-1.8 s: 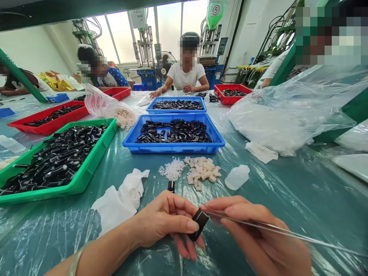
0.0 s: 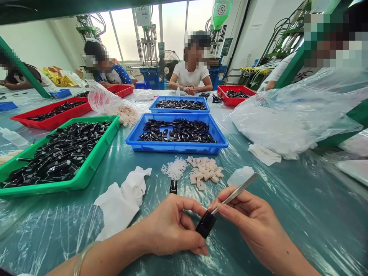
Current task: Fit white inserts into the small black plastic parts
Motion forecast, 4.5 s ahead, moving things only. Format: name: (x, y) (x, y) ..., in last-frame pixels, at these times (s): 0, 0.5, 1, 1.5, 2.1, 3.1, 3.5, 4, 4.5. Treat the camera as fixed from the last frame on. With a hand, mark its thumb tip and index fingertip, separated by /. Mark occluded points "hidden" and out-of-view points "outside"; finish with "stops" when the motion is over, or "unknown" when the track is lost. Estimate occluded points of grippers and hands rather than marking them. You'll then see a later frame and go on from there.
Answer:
small black plastic part: (206, 225) (206, 224) (206, 225) (206, 225) (207, 227) (209, 231) (206, 228) (206, 224) (201, 214)
metal tweezers: (235, 194) (234, 194) (234, 194) (242, 193) (217, 220) (223, 227) stops
left hand: (206, 247)/(211, 223) (209, 248)/(211, 222) (208, 248)/(211, 224) (208, 247)/(211, 228) (211, 246)/(211, 229) (213, 250)/(215, 237) (212, 245)/(216, 235) (213, 243)/(216, 230) (209, 228)/(205, 217)
right hand: (217, 202)/(218, 200) (216, 202)/(217, 201) (216, 203)/(218, 203) (225, 201)/(224, 200) (220, 220)/(223, 223) (223, 221)/(222, 220) (223, 222)/(211, 225) (217, 225)/(213, 229) (246, 181)/(281, 153)

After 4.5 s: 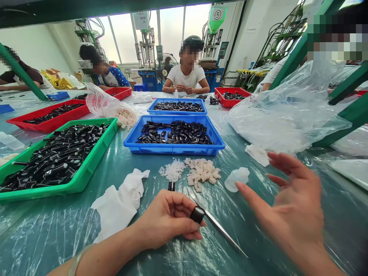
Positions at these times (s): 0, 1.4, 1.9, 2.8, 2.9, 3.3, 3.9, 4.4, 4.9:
small black plastic part: (197, 215) (204, 229) (204, 230) (203, 231) (203, 232) (203, 232) stops
small translucent squeeze bottle: (236, 179) (227, 206) (227, 207) (228, 209) stops
left hand: (205, 230)/(201, 218) (209, 247)/(211, 240) (207, 246)/(212, 239) (206, 246)/(211, 239) (206, 246)/(210, 239) (205, 246)/(209, 239) (206, 248)/(210, 241) (207, 250)/(210, 244) (207, 252)/(211, 246)
right hand: (241, 182)/(274, 154) (242, 197)/(216, 190) (242, 196)/(217, 192) (242, 198)/(220, 194) (243, 199)/(220, 196) (243, 196)/(220, 195) (240, 203)/(218, 198) stops

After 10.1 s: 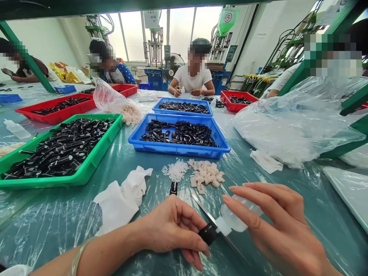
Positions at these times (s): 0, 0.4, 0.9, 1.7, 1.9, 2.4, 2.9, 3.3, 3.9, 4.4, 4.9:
small black plastic part: (209, 234) (209, 236) (209, 235) (181, 179) (175, 173) (171, 170) (171, 173) (176, 180) (182, 185) (183, 184) (189, 194)
small translucent squeeze bottle: (237, 215) (235, 213) (236, 214) (242, 184) stops
left hand: (211, 251)/(215, 246) (212, 256)/(215, 253) (210, 251)/(214, 246) (188, 187)/(187, 180) (183, 180)/(182, 175) (178, 175)/(178, 171) (176, 174)/(178, 172) (180, 179)/(185, 181) (186, 185)/(188, 186) (190, 191)/(188, 187) (197, 203)/(194, 199)
right hand: (249, 206)/(226, 202) (250, 202)/(226, 199) (249, 203)/(225, 200) (230, 186)/(235, 184) (229, 186)/(234, 182) (241, 177)/(255, 158) (183, 178)/(182, 182) (186, 179)/(185, 185) (190, 203)/(188, 213) (208, 192)/(202, 193) (208, 193)/(207, 198)

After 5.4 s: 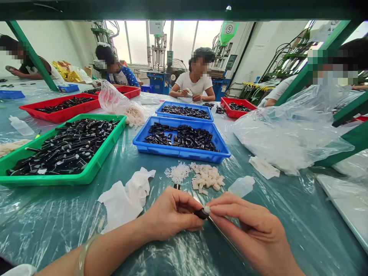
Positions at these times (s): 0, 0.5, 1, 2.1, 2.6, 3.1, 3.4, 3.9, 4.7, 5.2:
small black plastic part: (201, 213) (200, 214) (199, 215) (188, 191) (191, 191) (199, 212) (198, 215) (197, 215) (196, 215) (143, 142)
left hand: (208, 224)/(207, 216) (206, 225)/(208, 221) (205, 225)/(206, 225) (182, 172)/(195, 190) (197, 195)/(194, 196) (203, 222)/(205, 217) (202, 225)/(205, 222) (200, 224)/(207, 223) (197, 220)/(202, 224) (148, 146)/(147, 147)
right hand: (214, 214)/(209, 217) (216, 216)/(201, 217) (212, 216)/(198, 218) (194, 205)/(190, 213) (196, 208)/(193, 219) (210, 206)/(213, 217) (206, 209)/(210, 221) (203, 212)/(200, 213) (201, 212)/(199, 212) (198, 211)/(191, 205)

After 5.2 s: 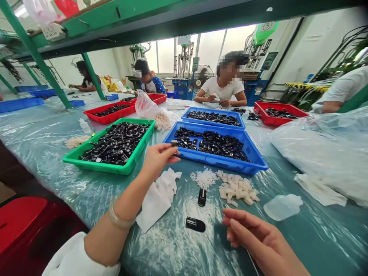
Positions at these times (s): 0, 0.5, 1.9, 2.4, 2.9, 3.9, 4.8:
small translucent squeeze bottle: (282, 207) (282, 207) (282, 207) (282, 207) (282, 207) (275, 216) (266, 223)
small black plastic part: (195, 224) (195, 224) (227, 203) (226, 204) (224, 206) (234, 225) (237, 233)
left hand: (179, 148)/(178, 150) (137, 131)/(127, 126) (231, 198)/(223, 218) (230, 198)/(224, 217) (234, 213)/(229, 215) (243, 234)/(243, 238) (246, 240)/(245, 247)
right hand: (228, 218)/(219, 211) (210, 232)/(198, 215) (230, 214)/(236, 211) (229, 215)/(234, 212) (231, 217)/(232, 213) (287, 217)/(264, 196) (290, 220)/(260, 206)

